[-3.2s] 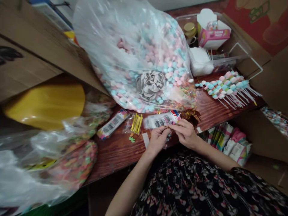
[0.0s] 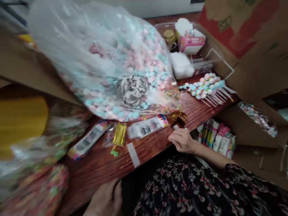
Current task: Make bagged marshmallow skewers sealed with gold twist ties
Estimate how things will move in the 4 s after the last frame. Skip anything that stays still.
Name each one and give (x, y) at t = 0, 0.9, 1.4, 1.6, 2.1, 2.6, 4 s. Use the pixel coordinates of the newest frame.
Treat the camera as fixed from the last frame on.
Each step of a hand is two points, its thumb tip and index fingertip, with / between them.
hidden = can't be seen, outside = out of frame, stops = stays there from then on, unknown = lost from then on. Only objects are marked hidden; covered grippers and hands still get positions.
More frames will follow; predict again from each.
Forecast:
pastel marshmallow skewer: (198, 95) (200, 94) (182, 113) (178, 116) (175, 117) (174, 121) (176, 121)
left hand: (119, 186)/(121, 179) (154, 127)/(156, 126) (156, 127)/(157, 126) (154, 124)/(156, 126) (150, 125)/(151, 127) (152, 125)/(151, 126) (153, 126)/(153, 127)
right hand: (172, 139)/(169, 140) (209, 99)/(207, 98) (193, 118)/(191, 116) (191, 120)/(188, 118) (190, 121)/(186, 119) (189, 124)/(185, 123) (189, 127)/(186, 126)

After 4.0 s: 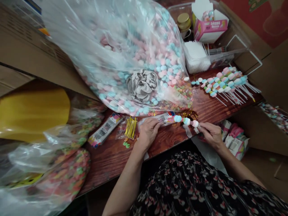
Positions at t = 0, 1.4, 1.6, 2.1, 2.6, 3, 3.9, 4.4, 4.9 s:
pastel marshmallow skewer: (187, 121) (180, 125) (175, 125) (169, 122) (164, 124) (162, 126) (159, 139) (158, 135) (161, 129)
clear printed candy bag: (158, 120) (159, 120) (159, 122) (160, 122) (160, 124) (160, 125) (164, 135) (160, 135) (160, 132)
left hand: (162, 123)/(162, 124) (162, 125)/(161, 125) (161, 126)/(161, 125) (158, 125)/(162, 121) (161, 127)/(163, 125) (167, 127)/(165, 128) (175, 151)/(166, 144) (170, 149)/(165, 139) (162, 135)/(159, 135)
right hand: (199, 128)/(196, 127) (193, 129)/(191, 128) (190, 126)/(188, 126) (186, 121)/(183, 120) (178, 121)/(178, 122) (173, 123)/(175, 123) (168, 126)/(173, 127) (171, 122)/(173, 122) (173, 120)/(175, 120)

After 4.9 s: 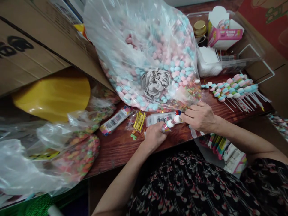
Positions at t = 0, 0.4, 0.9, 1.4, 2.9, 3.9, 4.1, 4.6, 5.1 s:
pastel marshmallow skewer: (170, 124) (170, 126) (171, 130) (169, 132) (170, 136) (161, 129) (162, 129) (160, 127) (160, 150)
clear printed candy bag: (165, 128) (166, 127) (169, 132) (169, 132) (169, 136) (161, 131) (162, 131) (160, 129) (159, 152)
left hand: (168, 131)/(165, 131) (171, 131)/(167, 131) (178, 137)/(174, 133) (177, 137)/(177, 132) (172, 139)/(171, 140) (162, 122)/(165, 123) (159, 123)/(161, 118) (162, 130)/(167, 130) (168, 137)/(166, 143)
right hand: (183, 117)/(184, 117) (183, 120)/(185, 121) (179, 124)/(181, 125) (175, 132)/(176, 132) (180, 144)/(182, 142) (170, 124)/(165, 120) (166, 126)/(166, 123) (165, 126)/(160, 127) (172, 136)/(164, 137)

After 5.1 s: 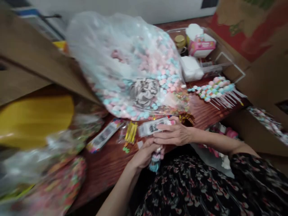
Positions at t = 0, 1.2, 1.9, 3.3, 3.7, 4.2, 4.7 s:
pastel marshmallow skewer: (157, 157) (164, 144) (167, 139) (165, 143) (166, 143) (156, 142) (158, 143)
clear printed candy bag: (156, 160) (163, 146) (167, 142) (165, 146) (165, 145) (156, 144) (158, 145)
gold twist tie: hidden hidden hidden hidden (198, 105) (162, 132) (155, 133)
left hand: (163, 143)/(162, 149) (170, 139)/(171, 139) (171, 132)/(170, 131) (168, 134)/(167, 133) (170, 133)/(169, 132) (160, 135)/(161, 133) (160, 138)/(162, 137)
right hand: (167, 141)/(159, 144) (191, 120)/(186, 118) (195, 116)/(193, 116) (191, 100)/(188, 100) (200, 107)/(197, 107) (164, 136)/(160, 130) (165, 134)/(157, 137)

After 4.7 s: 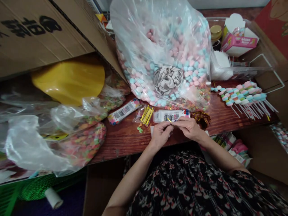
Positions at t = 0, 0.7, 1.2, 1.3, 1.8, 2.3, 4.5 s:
pastel marshmallow skewer: (170, 131) (172, 128) (171, 126) (170, 126) (167, 138) (169, 152) hidden
clear printed candy bag: (170, 133) (172, 130) (170, 127) (170, 127) (165, 140) (166, 151) hidden
gold twist tie: (170, 121) (176, 121) (176, 121) (176, 121) (173, 126) hidden hidden
left hand: (172, 127)/(174, 127) (176, 123)/(176, 127) (176, 123)/(178, 125) (175, 123)/(178, 125) (176, 132)/(174, 134) (177, 154)/(178, 154) unknown
right hand: (179, 125)/(171, 125) (177, 125)/(177, 127) (176, 123)/(177, 125) (177, 123)/(177, 125) (177, 130)/(178, 134) (184, 157)/(179, 153) (191, 129)/(187, 130)

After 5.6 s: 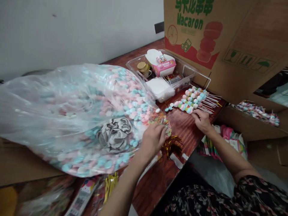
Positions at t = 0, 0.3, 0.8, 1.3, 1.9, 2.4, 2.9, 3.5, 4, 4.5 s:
pastel marshmallow skewer: (187, 109) (190, 113) (194, 116) (171, 152) (151, 173) (143, 185) (160, 155) (167, 152) (165, 155) (165, 161)
loose blue marshmallow: (166, 110) (171, 105) (176, 117) (170, 116) stops
clear printed candy bag: (151, 164) (151, 164) (151, 164) (151, 164) (151, 164) (151, 164) (151, 164) (145, 163) stops
left hand: (164, 129)/(165, 128) (169, 106)/(169, 107) (172, 117)/(176, 110) (158, 154)/(158, 147) (144, 174)/(138, 165) (141, 179)/(138, 169) (152, 172)/(140, 160) (150, 167)/(152, 166) (148, 167)/(151, 168) (147, 170)/(149, 170)
right hand: (193, 115)/(191, 115) (196, 121)/(193, 120) (198, 124)/(197, 124) (184, 147)/(182, 149) (169, 166)/(165, 166) (161, 180)/(158, 182) (173, 158)/(170, 158) (182, 152)/(178, 152) (181, 154)/(177, 154) (180, 156)/(177, 157)

